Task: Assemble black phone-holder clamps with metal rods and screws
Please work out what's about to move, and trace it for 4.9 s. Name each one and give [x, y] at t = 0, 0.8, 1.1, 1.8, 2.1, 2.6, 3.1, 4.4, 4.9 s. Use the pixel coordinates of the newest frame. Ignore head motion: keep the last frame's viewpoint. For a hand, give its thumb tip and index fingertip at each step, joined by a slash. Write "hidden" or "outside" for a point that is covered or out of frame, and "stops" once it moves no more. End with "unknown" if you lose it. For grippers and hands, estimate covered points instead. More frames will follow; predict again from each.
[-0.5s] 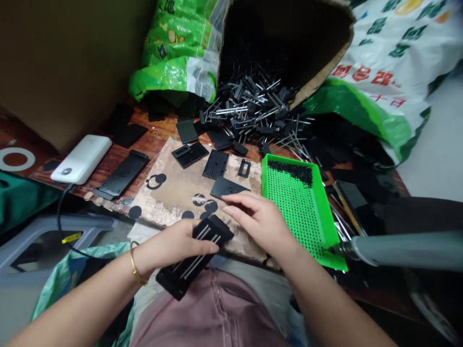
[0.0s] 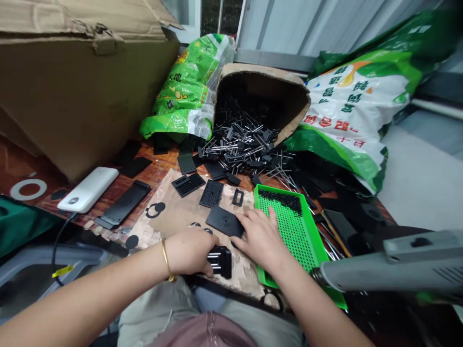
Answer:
black phone-holder clamp body with metal rods: [211, 260] [206, 258] [202, 260] [206, 258] [208, 249] hidden hidden [204, 261] [205, 258]
flat black cover plate: [225, 222] [257, 215] [246, 220] [205, 285] [207, 268] [207, 258] stops
left hand: [210, 277]/[214, 254] [191, 275]/[204, 231] [181, 271]/[186, 235] [192, 315]/[199, 249] [197, 284]/[203, 247] [200, 274]/[203, 240] [201, 276]/[205, 238] [198, 286]/[201, 244] [182, 282]/[200, 261]
right hand: [234, 235]/[235, 217] [274, 221]/[250, 233] [268, 227]/[244, 236] [227, 300]/[218, 262] [221, 284]/[218, 252] [218, 274]/[216, 246] [217, 273]/[216, 245] [215, 290]/[218, 255] [227, 288]/[217, 265]

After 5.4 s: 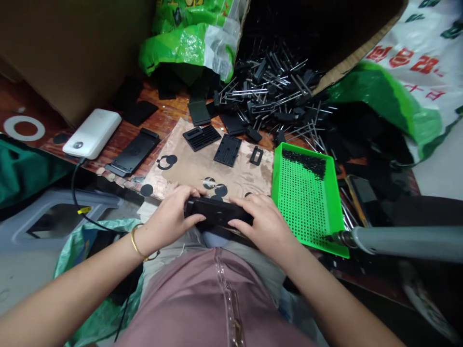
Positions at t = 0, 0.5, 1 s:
black phone-holder clamp body with metal rods: [218, 213] [218, 220] [207, 223]
flat black cover plate: [219, 212] [219, 216] [208, 219]
left hand: [205, 214]/[202, 196] [211, 221]/[215, 216] [213, 226]/[217, 218]
right hand: [231, 218]/[230, 201] [229, 222]/[227, 218] [221, 225]/[220, 219]

